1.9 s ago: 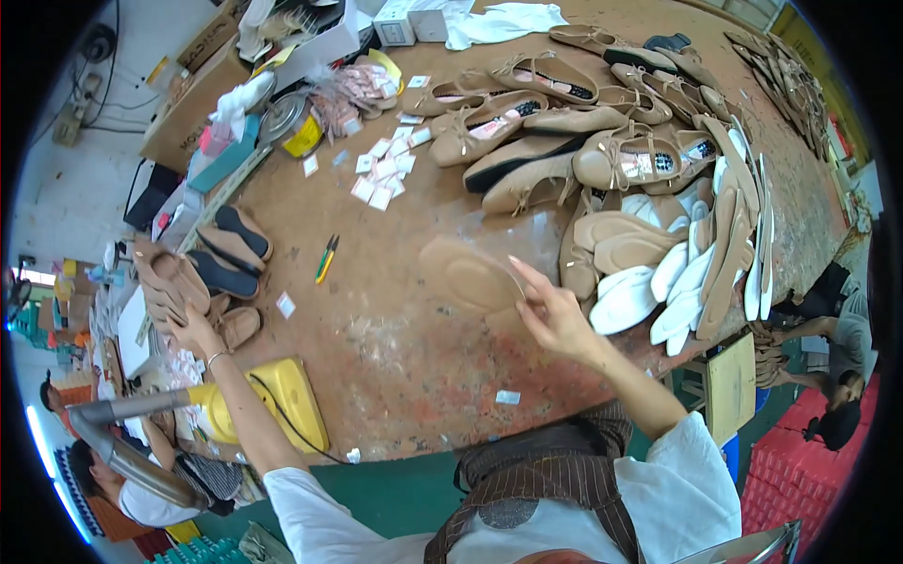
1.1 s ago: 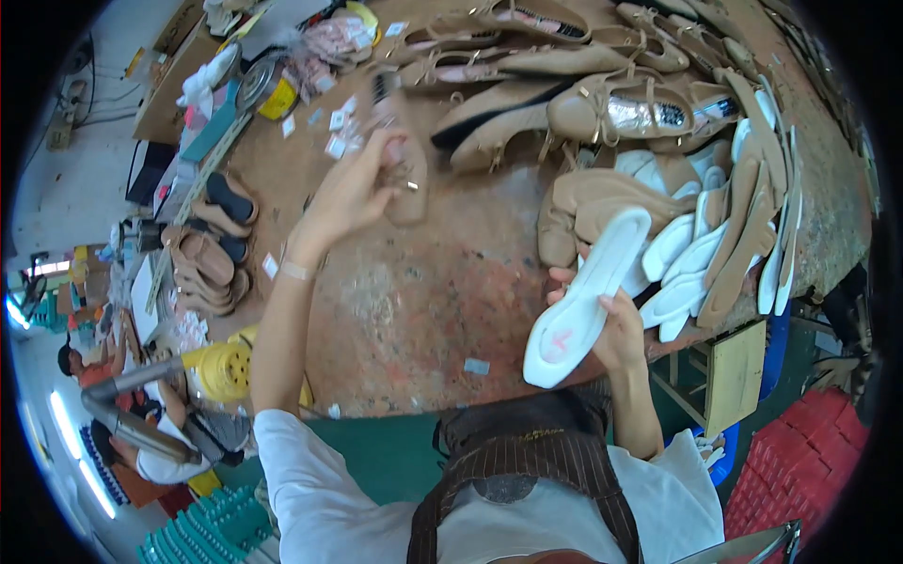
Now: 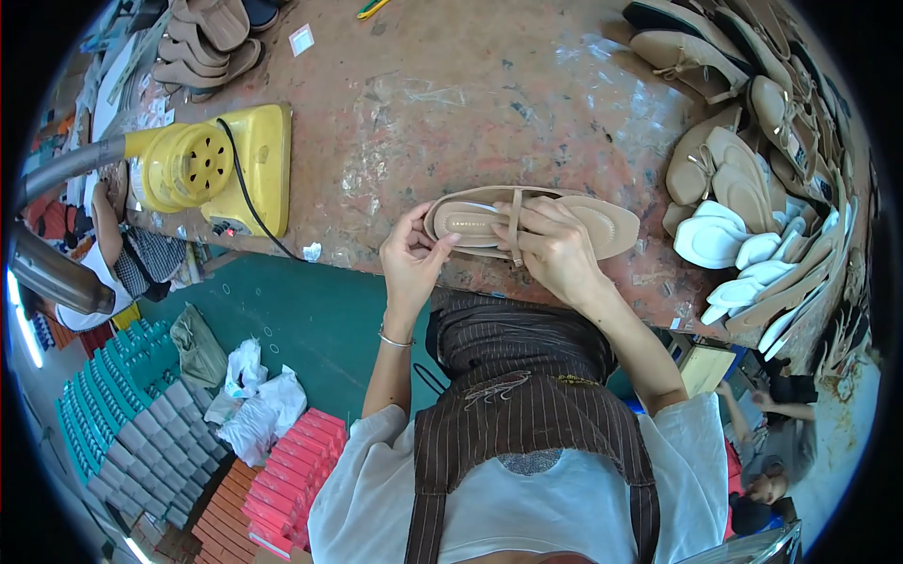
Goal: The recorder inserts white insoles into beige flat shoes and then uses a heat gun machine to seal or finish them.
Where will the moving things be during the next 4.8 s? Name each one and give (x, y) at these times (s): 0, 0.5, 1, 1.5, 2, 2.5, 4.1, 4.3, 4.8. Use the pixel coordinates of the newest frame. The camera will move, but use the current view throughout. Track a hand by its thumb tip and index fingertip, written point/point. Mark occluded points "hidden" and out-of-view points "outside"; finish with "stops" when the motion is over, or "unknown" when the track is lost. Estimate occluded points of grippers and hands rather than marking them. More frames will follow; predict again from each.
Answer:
beige flat shoe with bow: (515, 223) (504, 227) (519, 228) (571, 215) (574, 200) (571, 194) (410, 130) stops
beige flat shoe with bow: hidden hidden hidden hidden hidden hidden (626, 246) (553, 216) (527, 220)
beige and white insole: (536, 226) (526, 227) (532, 226) (570, 244) (578, 219) (573, 212) hidden (406, 153) (406, 153)
beige and white insole: hidden hidden hidden hidden hidden hidden (760, 287) (651, 263) (551, 221)
left hand: (454, 232)/(436, 205) (460, 221)/(445, 209) (439, 202)/(442, 206) (558, 299)/(545, 302) (568, 296)/(572, 260) (562, 300)/(569, 272) (602, 188)/(634, 198) (502, 196)/(527, 178) (455, 236)/(415, 218)
right hand: (511, 247)/(503, 233) (504, 244)/(498, 231) (533, 263)/(511, 230) (571, 232)/(568, 198) (573, 215)/(578, 179) (561, 198)/(573, 158) (780, 306)/(758, 260) (652, 298)/(665, 260) (543, 243)/(528, 231)

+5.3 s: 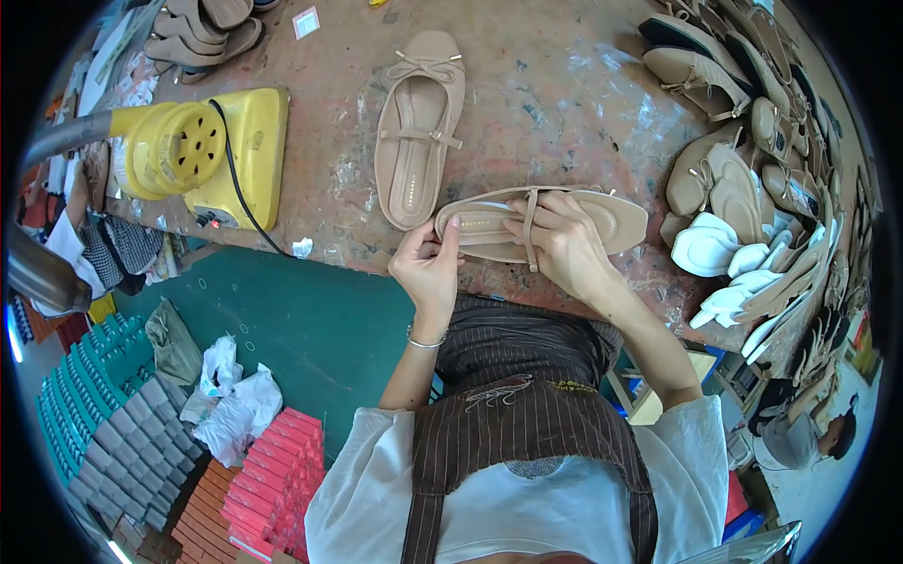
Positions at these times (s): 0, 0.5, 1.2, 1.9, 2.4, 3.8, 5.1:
beige flat shoe with bow: (529, 226) (529, 232) (558, 191) (551, 184) (554, 178) (404, 137) (404, 137)
beige flat shoe with bow: (697, 80) (697, 80) (697, 80) (697, 80) (697, 80) (696, 69) (568, 255)
beige and white insole: (543, 226) (543, 230) (564, 243) (557, 198) hidden hidden (393, 158)
beige and white insole: hidden hidden hidden hidden hidden (824, 330) (616, 281)
left hand: (454, 220)/(448, 218) (446, 208)/(445, 220) (557, 298)/(565, 260) (552, 287)/(555, 253) (552, 286)/(558, 260) (694, 87)/(714, 73) (516, 259)/(498, 208)
right hand: (530, 246)/(513, 223) (545, 263)/(521, 233) (559, 252)/(559, 230) (547, 199)/(553, 168) (534, 165)/(547, 121) (797, 366)/(819, 334) (592, 291)/(590, 280)

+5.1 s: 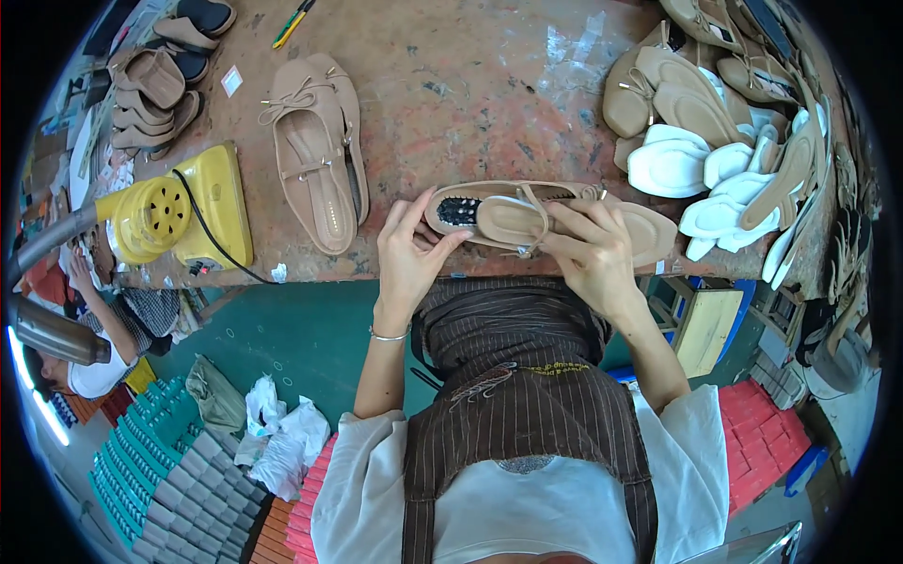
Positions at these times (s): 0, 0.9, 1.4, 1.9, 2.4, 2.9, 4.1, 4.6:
beige flat shoe with bow: (519, 216) (528, 227) (491, 198) (483, 172) (479, 167) (488, 165) (290, 143) (290, 143)
beige and white insole: (576, 228) (536, 223) (502, 193) (496, 211) (482, 181) hidden (295, 167) (295, 167)
beige and white insole: (780, 179) (780, 179) (780, 179) (780, 179) (780, 179) (780, 179) (760, 171) (769, 147)
left hand: (467, 235)/(435, 191) (448, 201)/(442, 197) (427, 225)/(425, 240) (535, 273)/(523, 243) (529, 266)/(527, 230) (533, 261)/(528, 231) (457, 50)/(454, 18) outside
right hand: (553, 246)/(545, 234) (498, 250)/(471, 227) (537, 210)/(518, 181) (515, 231)/(505, 203) (494, 178)/(485, 130) (481, 161)/(482, 130) (753, 181)/(774, 184) (760, 184)/(766, 158)

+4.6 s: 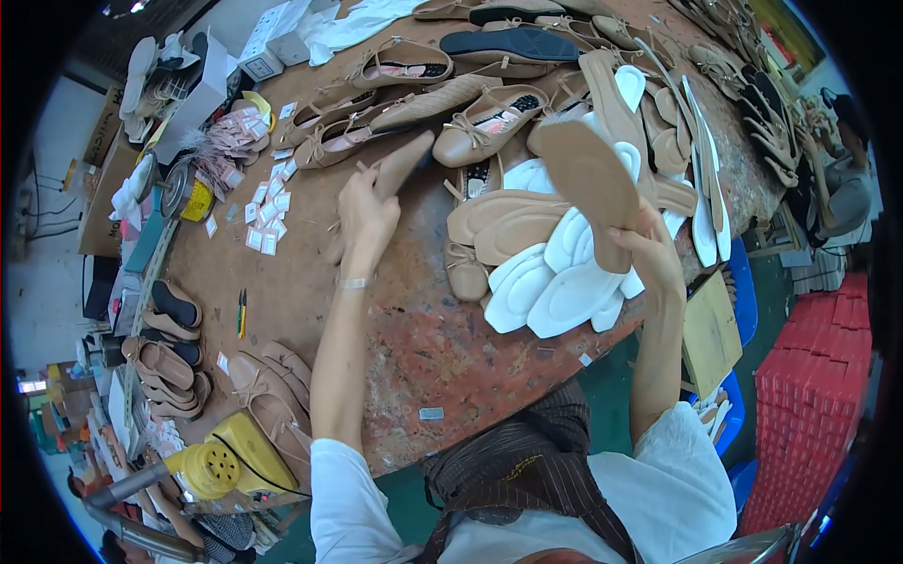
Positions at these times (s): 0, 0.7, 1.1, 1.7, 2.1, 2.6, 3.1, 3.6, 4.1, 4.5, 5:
beige flat shoe with black sole: (381, 190) (408, 367) (400, 355) (423, 399) (417, 408) (421, 406) (421, 405) (430, 409) (440, 409) (433, 401) (401, 373)
beige and white insole: (598, 190) (545, 150) (713, 184) (493, 348) (438, 393) (469, 370) (476, 368) (414, 411) (419, 412) (417, 409) (402, 416)
white insole: (610, 219) (522, 318) (464, 268) stops
left hand: (390, 201)/(378, 177) (508, 306)/(499, 278) (449, 346)/(432, 341) (433, 440)/(445, 426) (392, 449)/(371, 440) (440, 425)/(430, 422) (448, 433)/(439, 431) (400, 438)/(379, 430) (389, 428)/(388, 427) (379, 426)/(384, 429) (473, 433)/(455, 424)
right hand: (614, 229)/(609, 196) (582, 203)/(570, 187) (736, 244)/(719, 194) (512, 356)/(478, 327) (461, 404)/(437, 399) (484, 388)/(463, 381) (487, 388)/(465, 380) (433, 429)/(423, 422) (438, 436)/(405, 438) (450, 419)/(428, 409) (431, 412)/(400, 391)

